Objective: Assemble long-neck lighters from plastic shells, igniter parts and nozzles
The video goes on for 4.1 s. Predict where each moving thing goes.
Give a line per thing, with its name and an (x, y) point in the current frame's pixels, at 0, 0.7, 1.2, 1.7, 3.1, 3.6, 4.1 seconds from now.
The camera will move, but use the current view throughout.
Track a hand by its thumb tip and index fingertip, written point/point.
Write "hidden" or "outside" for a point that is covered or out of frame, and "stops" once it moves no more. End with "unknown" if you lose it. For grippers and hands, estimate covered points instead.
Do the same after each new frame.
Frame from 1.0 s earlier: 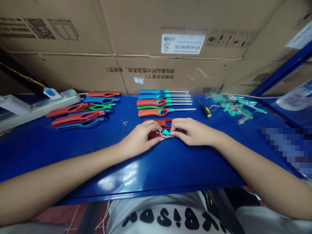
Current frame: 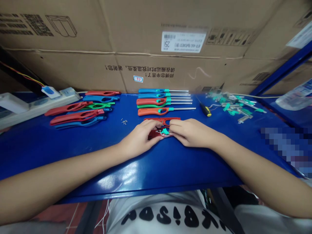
clear gas cartridge: hidden hidden hidden hidden (226, 100) (222, 95) (161, 125)
left hand: (163, 137)/(163, 128) (163, 138)/(168, 130) (163, 141)/(169, 133) (158, 137)/(168, 131) (159, 138)/(167, 138) (162, 137)/(167, 135) (161, 133)/(167, 120)
right hand: (172, 134)/(174, 135) (174, 135)/(173, 137) (173, 136)/(171, 136) (222, 98)/(219, 96) (219, 104)/(221, 102) (224, 95)/(221, 97) (163, 132)/(160, 126)

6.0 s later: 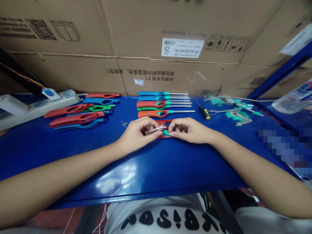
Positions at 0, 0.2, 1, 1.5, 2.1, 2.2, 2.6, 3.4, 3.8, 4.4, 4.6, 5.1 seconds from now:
left hand: (162, 133)/(158, 131) (162, 133)/(155, 131) (161, 131)/(163, 131) (162, 134)/(163, 132) (162, 134)/(164, 133) (162, 134)/(164, 132) (162, 134)/(165, 132) (163, 135)/(167, 134) (163, 132)/(166, 132) (163, 133)/(167, 133) (163, 132)/(165, 131) (163, 132)/(164, 129)
right hand: (169, 135)/(170, 135) (168, 133)/(168, 133) (168, 131)/(168, 132) (168, 131)/(168, 131) (168, 132)/(169, 133) (168, 131)/(169, 132) (167, 131)/(168, 132) (165, 131)/(167, 134) (166, 128)/(167, 130) (163, 129)/(167, 132) (164, 127)/(168, 131) (164, 126)/(168, 130)

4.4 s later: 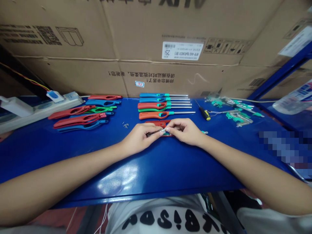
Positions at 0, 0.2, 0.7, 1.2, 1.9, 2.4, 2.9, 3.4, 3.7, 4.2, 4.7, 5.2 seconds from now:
left hand: (164, 134)/(167, 134) (164, 133)/(166, 132) (164, 133)/(165, 130) (163, 132)/(167, 131) (159, 134)/(157, 133) (159, 134)/(160, 132) (159, 134)/(160, 132) (159, 134)/(160, 132) (158, 134)/(160, 133) (158, 134)/(159, 134) (157, 133)/(157, 135) (158, 136)/(158, 135)
right hand: (164, 130)/(167, 133) (164, 128)/(168, 132) (165, 127)/(168, 131) (163, 128)/(167, 131) (172, 119)/(171, 122) (172, 120)/(170, 123) (173, 135)/(173, 132) (172, 134)/(172, 132) (172, 135)/(174, 134) (172, 135)/(163, 131) (172, 138)/(161, 135) (172, 138)/(162, 135)

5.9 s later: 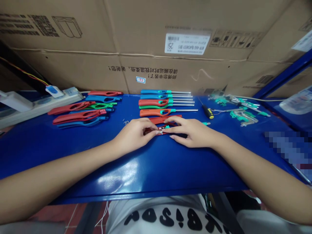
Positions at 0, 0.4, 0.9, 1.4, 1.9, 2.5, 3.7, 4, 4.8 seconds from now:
left hand: (159, 132)/(159, 132) (159, 134)/(161, 132) (160, 134)/(162, 133) (160, 135)/(163, 133) (161, 134)/(164, 132) (162, 135)/(162, 133) (159, 135)/(161, 134) (159, 136)/(162, 135) (155, 122)/(156, 122)

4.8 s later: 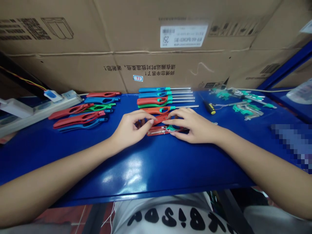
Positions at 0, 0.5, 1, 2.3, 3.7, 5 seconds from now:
red lighter shell cover half: (160, 118) (160, 118) (160, 118) (165, 115) (165, 130) (159, 132)
left hand: (154, 121)/(156, 121) (156, 130)/(158, 129) (155, 136)/(159, 134) (154, 131)/(159, 121) (157, 136)/(159, 129) (159, 139)/(158, 133)
right hand: (172, 134)/(163, 125) (170, 140)/(158, 131) (170, 135)/(160, 133) (180, 115)/(181, 116) (176, 133)/(170, 126) (173, 128)/(173, 129)

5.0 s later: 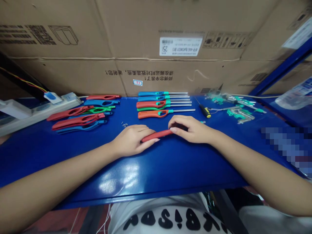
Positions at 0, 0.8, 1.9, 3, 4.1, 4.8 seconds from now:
red lighter body with igniter and metal nozzle: (158, 135) (161, 132) (160, 131) (158, 135) (162, 133) (166, 135)
red lighter shell cover half: (158, 134) (161, 130) (160, 129) (158, 133) (162, 131) (166, 132)
green nozzle collar: hidden hidden (186, 127) (174, 131) (180, 128) (186, 129)
black and yellow screwdriver: (205, 111) (205, 111) (205, 111) (205, 111) (206, 109) (185, 90)
left hand: (158, 140)/(157, 135) (157, 134)/(157, 133) (155, 134)/(156, 128) (154, 141)/(156, 135) (156, 137)/(158, 129) (158, 141)/(162, 130)
right hand: (171, 130)/(171, 132) (175, 135)/(173, 127) (185, 129)/(187, 131) (174, 132)/(174, 135) (195, 110)/(205, 115) (187, 90)/(185, 88)

